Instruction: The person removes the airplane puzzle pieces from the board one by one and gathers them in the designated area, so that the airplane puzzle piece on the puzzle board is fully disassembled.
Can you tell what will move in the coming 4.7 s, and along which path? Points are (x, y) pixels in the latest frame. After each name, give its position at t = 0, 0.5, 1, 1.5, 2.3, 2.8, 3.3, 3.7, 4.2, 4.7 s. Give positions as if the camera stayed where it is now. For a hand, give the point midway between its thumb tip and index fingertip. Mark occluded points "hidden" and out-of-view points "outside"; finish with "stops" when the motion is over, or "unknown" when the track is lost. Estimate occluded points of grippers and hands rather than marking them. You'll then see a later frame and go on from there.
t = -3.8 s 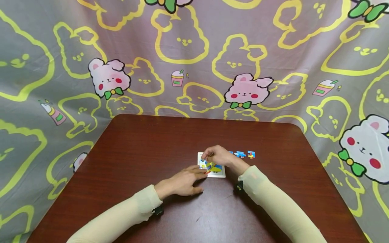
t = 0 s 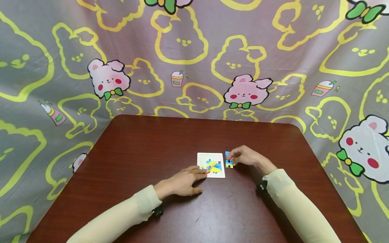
yellow and blue puzzle piece with airplane body: (211, 164) (211, 164) (211, 164) (211, 164) (210, 163) (210, 163) (210, 162) (210, 162) (216, 161) (225, 161)
right hand: (230, 162) (228, 161) (220, 160) (213, 160) (211, 160) (210, 160) (209, 160) (211, 160) (216, 157) (225, 158)

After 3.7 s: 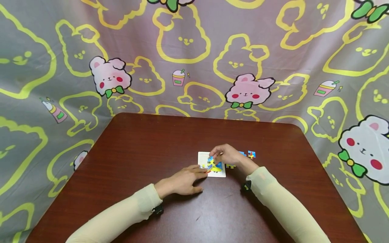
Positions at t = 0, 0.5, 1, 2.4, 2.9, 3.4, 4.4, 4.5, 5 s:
yellow and blue puzzle piece with airplane body: (211, 161) (217, 160) (226, 161) (242, 164) (242, 164) stops
right hand: (212, 160) (217, 157) (226, 157) (244, 160) (243, 161) (240, 160) (226, 160) (224, 161) (219, 161)

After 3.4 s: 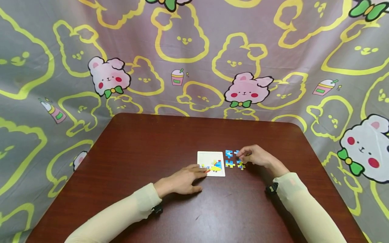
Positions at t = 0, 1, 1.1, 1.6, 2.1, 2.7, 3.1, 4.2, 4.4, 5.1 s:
right hand: (239, 159) (225, 159) (223, 160) (218, 160) (218, 160) (217, 160) (217, 161) (221, 161) (222, 161) (225, 160)

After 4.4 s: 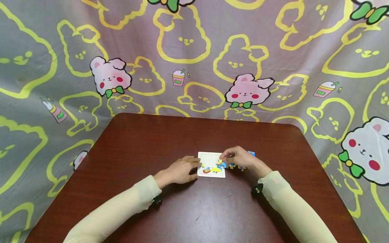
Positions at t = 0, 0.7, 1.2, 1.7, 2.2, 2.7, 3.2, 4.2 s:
blue puzzle piece with airplane tail: (222, 164) (226, 165) (235, 163) (243, 163) (250, 164) (253, 166) stops
right hand: (223, 162) (226, 161) (235, 160) (244, 159) (251, 161) (254, 163) (252, 161) (234, 157)

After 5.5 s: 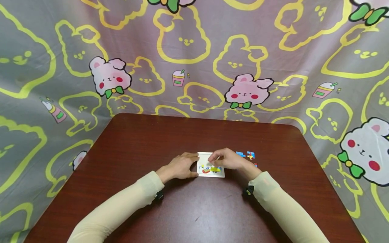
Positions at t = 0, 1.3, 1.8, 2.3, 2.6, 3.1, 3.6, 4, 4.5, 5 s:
white corner puzzle piece with red patch: (204, 170) (204, 170) (203, 170) (203, 170) (203, 169) (204, 169) (204, 169) (206, 169) (215, 169) (224, 170)
right hand: (211, 163) (205, 166) (205, 167) (205, 166) (204, 166) (205, 166) (205, 167) (208, 166) (217, 165) (226, 166)

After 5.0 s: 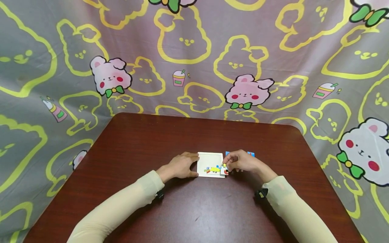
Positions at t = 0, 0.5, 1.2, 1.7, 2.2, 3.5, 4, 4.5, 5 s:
white corner puzzle piece with red patch: (224, 170) (229, 173) (231, 175) stops
right hand: (226, 167) (231, 171) (232, 172) (225, 167) (216, 167) (211, 168) (211, 168) (210, 168) (215, 167)

